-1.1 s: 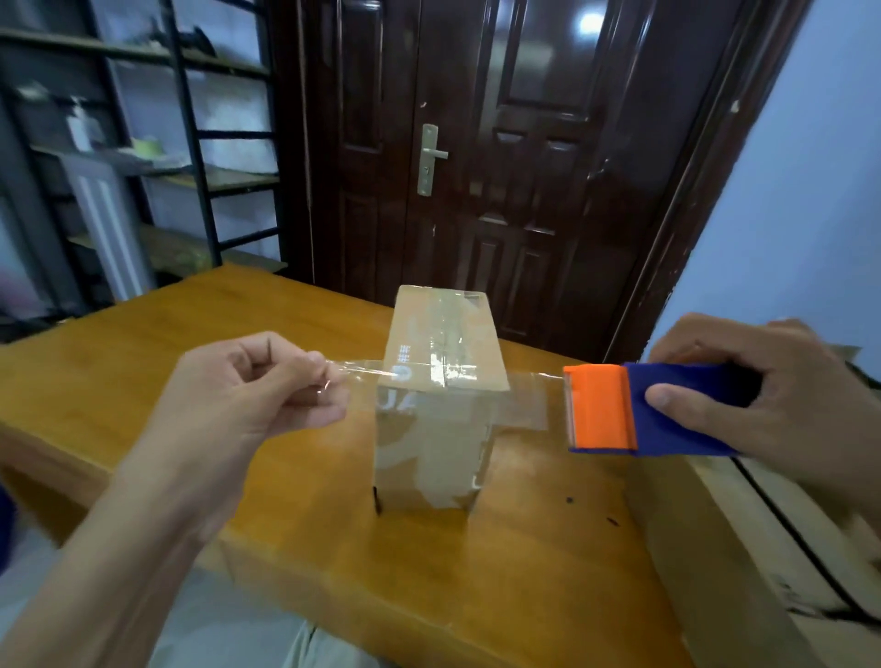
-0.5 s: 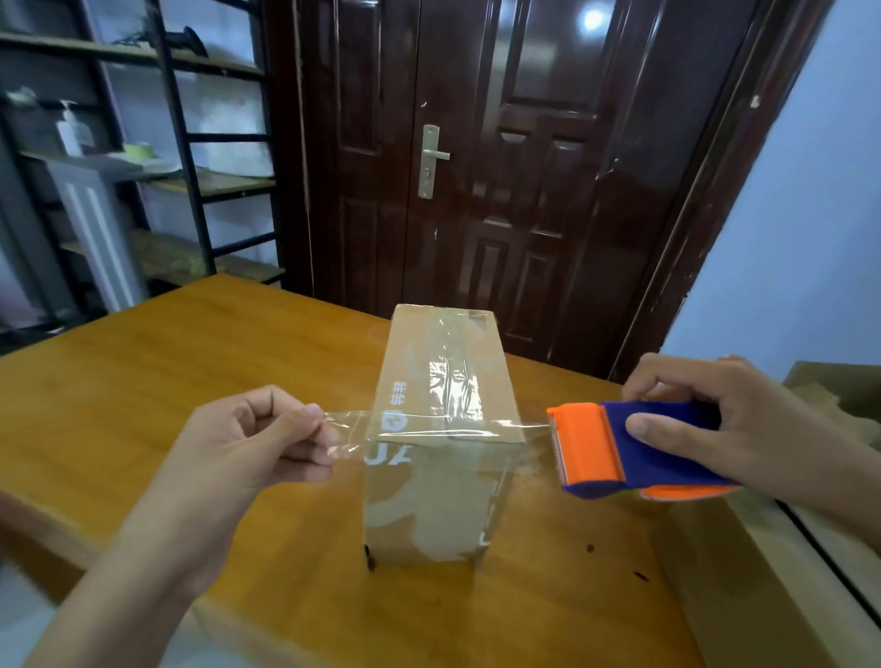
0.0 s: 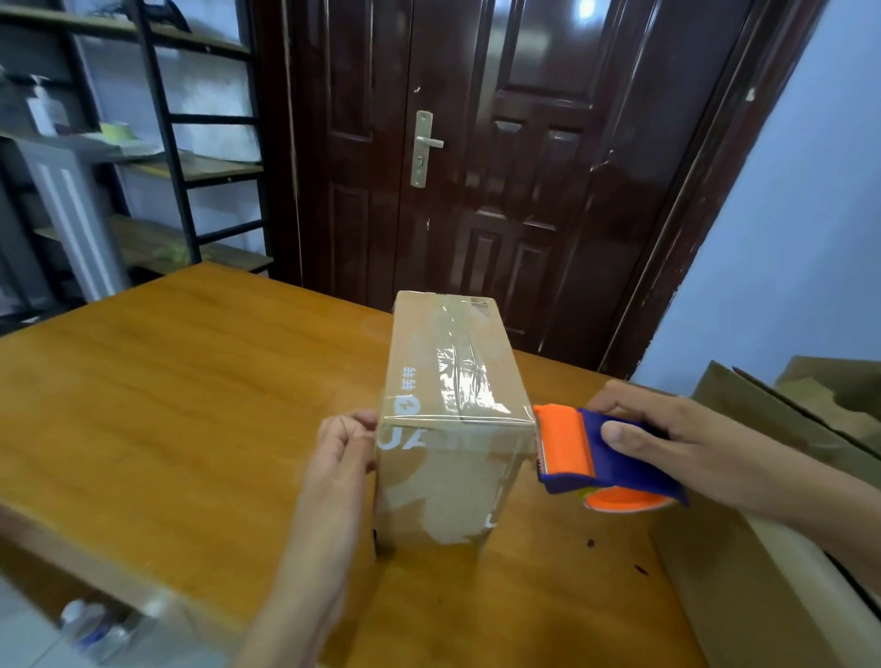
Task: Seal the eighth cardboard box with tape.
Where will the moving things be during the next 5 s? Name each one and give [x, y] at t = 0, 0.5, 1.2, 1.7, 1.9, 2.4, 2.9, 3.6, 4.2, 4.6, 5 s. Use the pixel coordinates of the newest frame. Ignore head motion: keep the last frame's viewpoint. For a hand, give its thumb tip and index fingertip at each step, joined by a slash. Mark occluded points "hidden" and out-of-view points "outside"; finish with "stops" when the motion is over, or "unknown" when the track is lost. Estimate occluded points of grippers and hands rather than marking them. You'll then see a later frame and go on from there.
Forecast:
small brown cardboard box: [450, 417] [457, 411] [459, 412] [461, 418] [465, 422] [472, 418] [466, 418] [461, 420] [468, 422] stops
blue and orange tape dispenser: [607, 457] [587, 462] [627, 438] [591, 453] [543, 489] [568, 540] stops
strip of clear tape: [452, 424] [475, 416] [477, 412] [482, 418] stops
left hand: [371, 428]/[386, 448] [464, 413]/[480, 377] [440, 404]/[466, 383] [446, 408]/[465, 386] [445, 396]/[465, 381] [451, 390]/[465, 378] [415, 355]/[454, 340] [412, 387]/[452, 380] [421, 426]/[437, 385] [426, 413]/[439, 384] [457, 421]/[442, 392]
right hand: [603, 430]/[582, 434] [589, 430]/[569, 434] [620, 406]/[600, 388] [565, 416]/[593, 420] [534, 463]/[552, 440] [552, 433]/[576, 368] [557, 551]/[563, 451] [551, 400]/[499, 385] [544, 432]/[516, 392] [542, 430]/[517, 397] [519, 421]/[521, 392]

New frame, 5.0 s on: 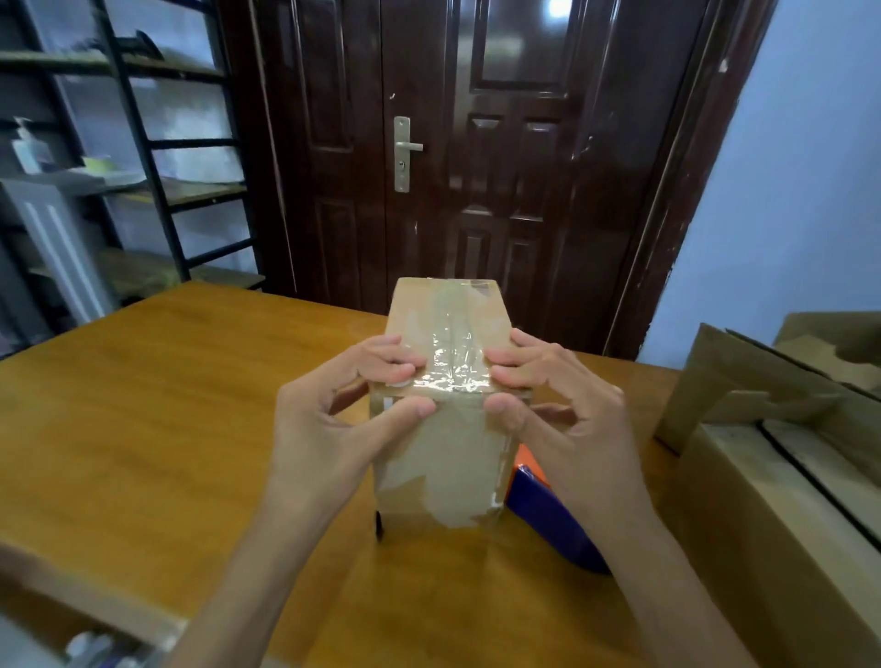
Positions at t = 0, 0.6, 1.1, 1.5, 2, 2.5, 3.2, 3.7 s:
small brown cardboard box: [445, 401] [446, 404] [442, 403] [451, 424] [591, 622] outside outside [642, 488]
left hand: [427, 400]/[411, 372] [420, 395]/[420, 368] [357, 400]/[361, 363] [253, 386]/[293, 317] [468, 347]/[488, 350] unknown
right hand: [494, 395]/[496, 367] [496, 389]/[495, 373] [495, 410]/[490, 372] [612, 446]/[633, 407] outside outside outside [590, 585]/[729, 530]

